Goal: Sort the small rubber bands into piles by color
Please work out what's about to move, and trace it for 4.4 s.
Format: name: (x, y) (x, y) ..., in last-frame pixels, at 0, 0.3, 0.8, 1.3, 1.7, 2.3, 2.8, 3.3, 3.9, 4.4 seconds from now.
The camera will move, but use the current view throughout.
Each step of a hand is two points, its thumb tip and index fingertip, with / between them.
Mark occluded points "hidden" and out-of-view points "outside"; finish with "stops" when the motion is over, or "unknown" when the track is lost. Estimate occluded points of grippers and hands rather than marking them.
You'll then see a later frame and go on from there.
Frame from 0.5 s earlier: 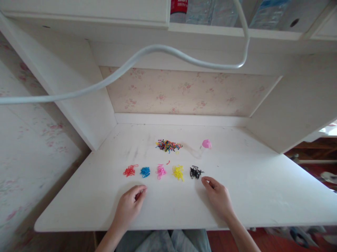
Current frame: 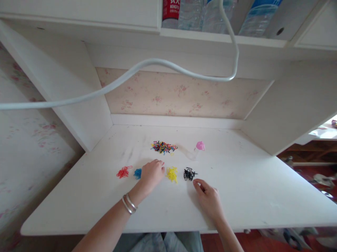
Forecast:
red rubber band: (163, 163) (153, 161) (135, 158) (128, 167) (128, 167) (128, 167) (128, 167) hidden hidden hidden
red rubber band: hidden hidden hidden hidden hidden (175, 149) (174, 148) (175, 149) (166, 147) (147, 156)
left hand: (163, 167)/(162, 167) (162, 164)/(162, 166) (134, 161)/(133, 163) (119, 172)/(121, 172) (118, 185)/(120, 185) (117, 184)/(119, 183) (118, 184)/(121, 184) stops
right hand: (195, 182)/(193, 183) (195, 182)/(192, 182) (194, 183)/(192, 183) (193, 183)/(191, 183) (182, 165)/(182, 162) (174, 152)/(177, 150) (174, 152)/(177, 150) (174, 151)/(177, 149) (167, 145)/(167, 148) (148, 152)/(149, 159)

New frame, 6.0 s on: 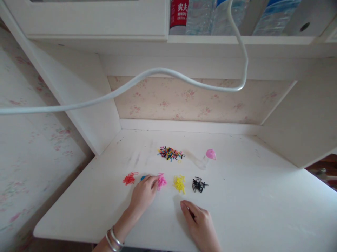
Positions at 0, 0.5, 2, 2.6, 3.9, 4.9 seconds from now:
red rubber band: hidden hidden (159, 179) (154, 180) (130, 177) hidden
left hand: (156, 181)/(160, 180) (158, 181)/(160, 183) (157, 182)/(160, 181) (152, 181)/(154, 181) (129, 180)/(130, 178) (127, 193)/(128, 191)
right hand: (184, 205)/(179, 207) (183, 205)/(178, 207) (184, 205)/(178, 208) (183, 205)/(178, 209) (184, 209)/(178, 209) (180, 167)/(180, 163)

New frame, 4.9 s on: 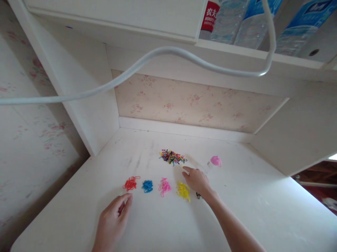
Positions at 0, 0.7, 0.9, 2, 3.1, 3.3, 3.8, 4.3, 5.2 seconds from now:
yellow rubber band: (182, 167) (183, 183) (182, 185) hidden hidden hidden hidden hidden hidden
blue rubber band: hidden hidden hidden (159, 156) (155, 185) (155, 185) (155, 185) (155, 185) hidden
blue rubber band: hidden hidden hidden hidden hidden hidden (174, 166) (176, 167) (152, 182)
left hand: (132, 201)/(132, 199) (131, 201)/(132, 199) (130, 200)/(131, 197) (161, 157)/(160, 159) (137, 206)/(137, 203) (136, 207)/(137, 203) (142, 214)/(146, 206) (150, 200)/(156, 187) (144, 216)/(149, 206)
right hand: (185, 172)/(184, 168) (184, 179)/(183, 183) (185, 185)/(186, 194) (205, 212)/(207, 227) (200, 214)/(201, 228) (196, 207)/(195, 218) (175, 168)/(176, 166) (181, 169)/(180, 172) (157, 183)/(156, 184)

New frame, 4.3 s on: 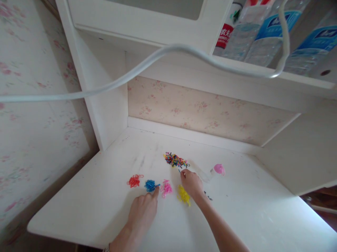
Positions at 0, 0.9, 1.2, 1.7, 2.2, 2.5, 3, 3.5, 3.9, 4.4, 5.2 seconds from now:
blue rubber band: (179, 171) (155, 182) hidden hidden hidden hidden hidden hidden hidden hidden hidden
black rubber band: hidden hidden (188, 169) (187, 166) (197, 185) (210, 199) hidden hidden hidden hidden hidden
left hand: (151, 199)/(158, 187) (145, 214)/(151, 205) (145, 214)/(149, 205) (145, 213)/(148, 206) (147, 216)/(150, 209) (149, 215)/(151, 209) (164, 189)/(164, 188) (167, 161)/(167, 160) (169, 161)/(166, 159) (169, 161)/(166, 160) (172, 160)/(172, 162)
right hand: (183, 173)/(182, 176) (160, 183)/(159, 184) (188, 173)/(187, 172) (187, 170)/(190, 168) (202, 189)/(199, 191) (213, 205)/(210, 202) (218, 209)/(212, 210) (215, 207)/(210, 207) stops

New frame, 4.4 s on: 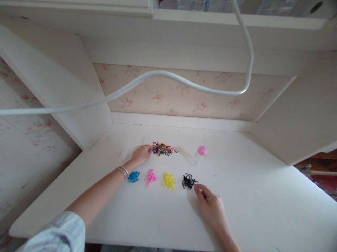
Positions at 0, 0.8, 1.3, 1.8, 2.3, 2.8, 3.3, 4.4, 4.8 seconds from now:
black rubber band: (152, 148) (152, 147) (186, 174) hidden hidden hidden hidden hidden hidden
yellow rubber band: hidden hidden hidden hidden hidden (171, 152) (173, 153) (168, 181) hidden
left hand: (153, 151)/(152, 150) (152, 149)/(154, 152) (185, 173)/(184, 178) (127, 183)/(124, 193) (115, 192)/(102, 207) (113, 188)/(101, 202) (114, 189)/(102, 203) (113, 192)/(100, 207) (115, 192)/(103, 206)
right hand: (197, 188)/(194, 188) (197, 187)/(194, 188) (197, 187)/(193, 189) (196, 188)/(193, 189) (176, 168)/(174, 169) (170, 154)/(174, 153) (174, 152)/(174, 154) (170, 181)/(168, 183) (175, 160)/(176, 156)

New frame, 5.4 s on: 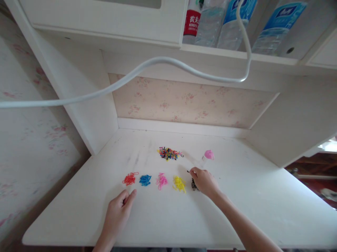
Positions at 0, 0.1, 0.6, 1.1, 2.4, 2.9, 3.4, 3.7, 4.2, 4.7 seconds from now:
black rubber band: (189, 172) (193, 177) hidden hidden hidden hidden hidden hidden hidden hidden
black rubber band: hidden hidden hidden (178, 159) (189, 176) (188, 176) hidden hidden hidden hidden
black rubber band: (182, 155) (182, 155) (182, 155) (182, 155) (182, 155) (181, 156) (183, 157) (192, 176) hidden hidden
left hand: (135, 194)/(124, 207) (134, 193)/(123, 207) (135, 195)/(123, 208) (135, 192)/(124, 206) (136, 194)/(125, 207) (136, 193)/(124, 207) (134, 192)/(122, 205) (136, 191)/(123, 205) (157, 182)/(152, 189) (167, 157)/(165, 157)
right hand: (192, 171)/(191, 174) (197, 177)/(196, 180) (184, 167)/(183, 168) (176, 161)/(179, 161) (193, 172)/(194, 178) (181, 163)/(183, 158) (183, 163)/(186, 163) (197, 175)/(198, 181) (217, 192)/(212, 192) (215, 189)/(210, 190)

